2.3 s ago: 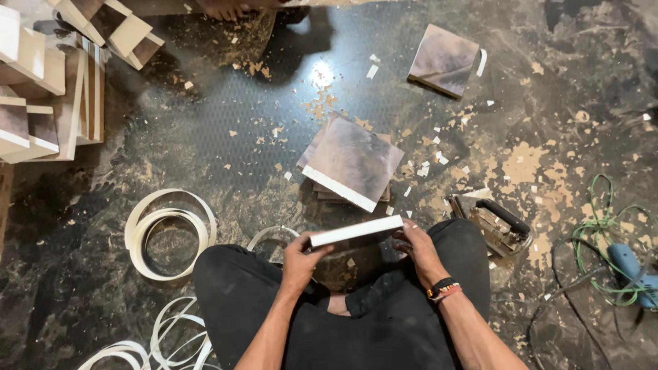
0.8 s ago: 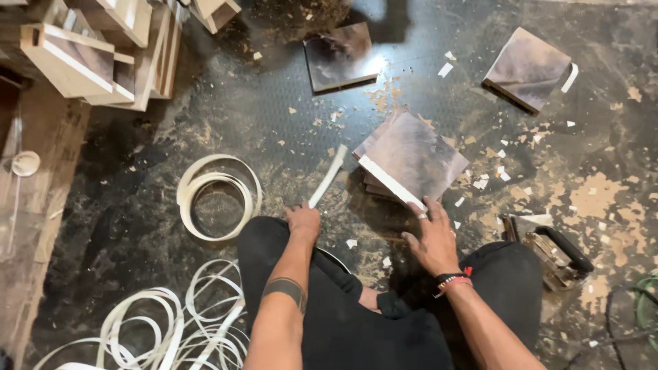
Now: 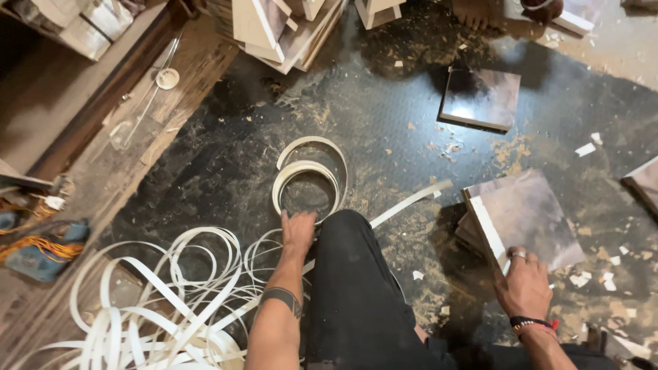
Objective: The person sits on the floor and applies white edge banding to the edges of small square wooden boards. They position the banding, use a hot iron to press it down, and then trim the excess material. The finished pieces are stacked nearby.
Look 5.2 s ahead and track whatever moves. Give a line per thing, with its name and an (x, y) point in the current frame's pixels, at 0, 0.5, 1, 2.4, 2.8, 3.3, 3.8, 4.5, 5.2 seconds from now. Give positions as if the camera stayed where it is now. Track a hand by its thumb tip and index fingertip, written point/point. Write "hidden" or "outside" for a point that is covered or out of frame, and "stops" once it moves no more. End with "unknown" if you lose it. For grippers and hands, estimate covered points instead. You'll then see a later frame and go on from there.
coiled roll of white edge banding: (309, 185) (395, 176) (529, 241) (512, 275) (467, 278) (464, 261) (458, 284) (516, 311) outside
long loose white banding strip: (407, 203) (407, 203) (407, 203) (293, 217) (284, 199) stops
black banding ring: hidden hidden hidden hidden hidden (468, 243) (490, 269) (482, 275) (432, 230)
left hand: (309, 217)/(317, 209) (389, 224)/(397, 215) (334, 198)/(338, 197) (253, 269)/(244, 273) (388, 259)/(392, 258) (444, 263)/(449, 268) (442, 294)/(437, 289) (400, 245)/(403, 263) (357, 195)/(366, 209)
right hand: (494, 266)/(511, 254) (447, 221)/(438, 208) (555, 265)/(552, 247) (529, 295)/(520, 278) (486, 296)/(468, 285) (488, 296)/(479, 280) (464, 302)/(459, 283) (519, 319)/(518, 300) outside

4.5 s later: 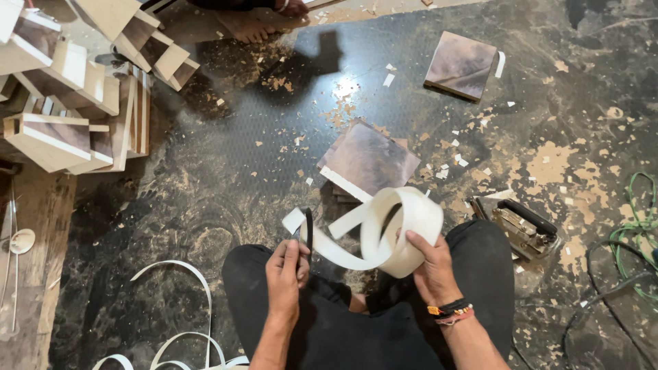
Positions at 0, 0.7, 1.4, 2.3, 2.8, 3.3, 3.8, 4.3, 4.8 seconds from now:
coiled roll of white edge banding: (399, 231) (542, 197) (406, 242) (353, 258) (279, 219) (200, 177) (212, 194) stops
black banding ring: (306, 234) (266, 223) (464, 172) (601, 109) stops
left hand: (293, 243)/(306, 255) (233, 230)/(250, 234) (425, 204)/(416, 153) (368, 269)/(369, 264) (265, 214)/(261, 207) (319, 241)/(312, 223) (349, 281)/(338, 254) (331, 291)/(330, 263) (337, 288)/(337, 258)
right hand: (410, 234)/(407, 220) (542, 207)/(552, 191) (402, 253)/(399, 242) (372, 253)/(362, 231) (328, 278)/(335, 249) (333, 277)/(334, 251) (356, 295)/(355, 257) (382, 291)/(379, 283) (375, 219)/(387, 199)

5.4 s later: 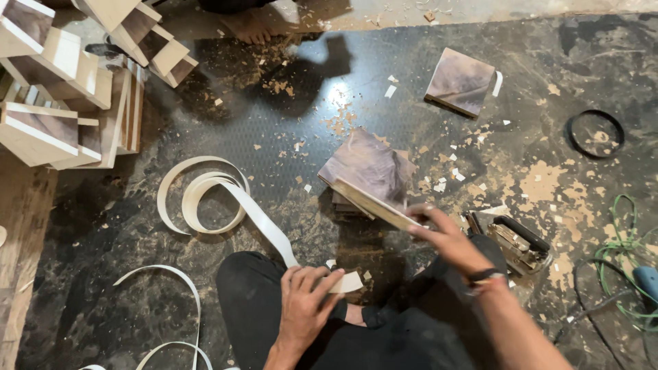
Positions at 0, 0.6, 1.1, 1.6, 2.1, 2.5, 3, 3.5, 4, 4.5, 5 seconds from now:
square marbled board: (377, 203) (380, 240) (382, 240) (381, 235) (379, 235) (383, 232) (381, 232) (380, 234) (371, 236) stops
left hand: (339, 295)/(338, 270) (353, 266)/(351, 238) (376, 248)/(377, 223) (344, 249)/(344, 224) (346, 245)/(344, 224) (351, 247)/(359, 223) (353, 245)/(358, 230) stops
right hand: (410, 229)/(407, 216) (401, 230)/(393, 226) (386, 250)/(384, 223) (409, 240)/(408, 220) (398, 240)/(393, 219) (399, 240)/(395, 219) (399, 239)/(394, 218) (399, 238)/(394, 218) (387, 240)/(383, 226) stops

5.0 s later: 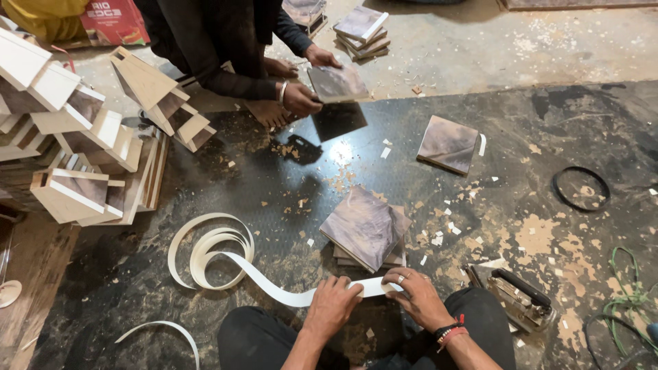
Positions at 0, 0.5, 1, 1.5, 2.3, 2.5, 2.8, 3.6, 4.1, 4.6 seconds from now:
metal iron with black handle: (513, 297) (513, 297) (513, 297) (513, 297) (513, 297) (513, 297) (513, 297) (509, 295) (536, 282) (422, 281)
right hand: (388, 296)/(386, 282) (387, 297)/(385, 283) (387, 297)/(385, 283) (387, 298)/(385, 284) (386, 299)/(384, 286) (389, 296)/(386, 284) (411, 293)/(408, 284) (496, 280)/(503, 276) (538, 254)/(539, 253) (416, 254)/(423, 245)

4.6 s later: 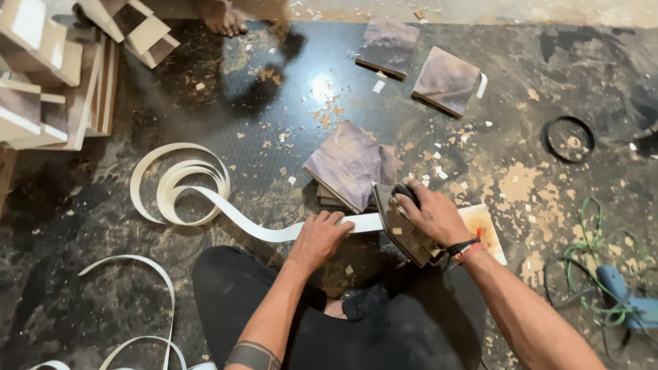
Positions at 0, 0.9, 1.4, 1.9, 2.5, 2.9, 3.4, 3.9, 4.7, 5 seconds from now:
square marbled board: (362, 225) (348, 227) (350, 227) (357, 226) (358, 227) (362, 225) (358, 226) (359, 225) (347, 226) (345, 228)
metal iron with black handle: (409, 223) (390, 221) (390, 222) (342, 226) (338, 228) (337, 228) (339, 228) (335, 227) (356, 228) (383, 224)
left hand: (343, 235)/(350, 226) (326, 239)/(325, 231) (327, 237)/(326, 228) (310, 222)/(303, 209) (323, 221)/(320, 222) (324, 219)/(321, 217) (319, 218)/(318, 210) (280, 251)/(278, 237) (315, 234)/(310, 218) (324, 237)/(322, 231)
right hand: (403, 197)/(410, 188) (379, 197)/(392, 189) (383, 195)/(398, 185) (335, 202)/(351, 191) (332, 202)/(349, 191) (333, 202)/(351, 190) (334, 201)/(350, 190) (331, 207)/(348, 191) (351, 203)/(366, 194) (377, 201)/(396, 198)

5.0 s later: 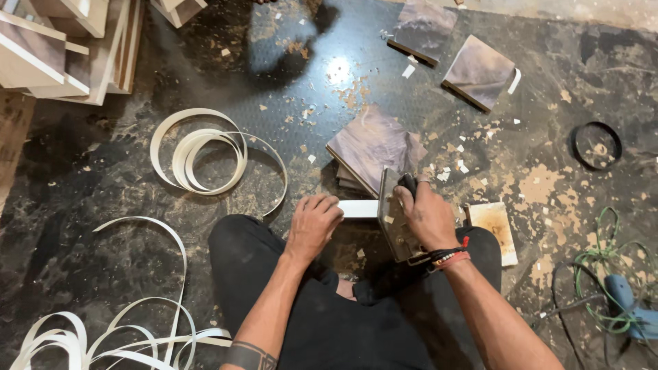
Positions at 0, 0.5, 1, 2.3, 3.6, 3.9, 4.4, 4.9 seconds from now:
metal iron with black handle: (403, 212) (372, 213) (456, 196) (503, 232) stops
left hand: (340, 219)/(339, 213) (334, 220)/(331, 214) (331, 217)/(328, 211) (347, 220)/(350, 198) (328, 196)/(324, 186) (347, 200)/(331, 180) (346, 235)/(347, 194) (336, 229)/(344, 199)
right hand: (398, 188)/(416, 187) (366, 194)/(380, 183) (452, 179)/(460, 164) (384, 219)/(383, 198) (375, 197)/(384, 194) (392, 180)/(386, 191) (386, 188)/(390, 200) (358, 191)/(366, 196)

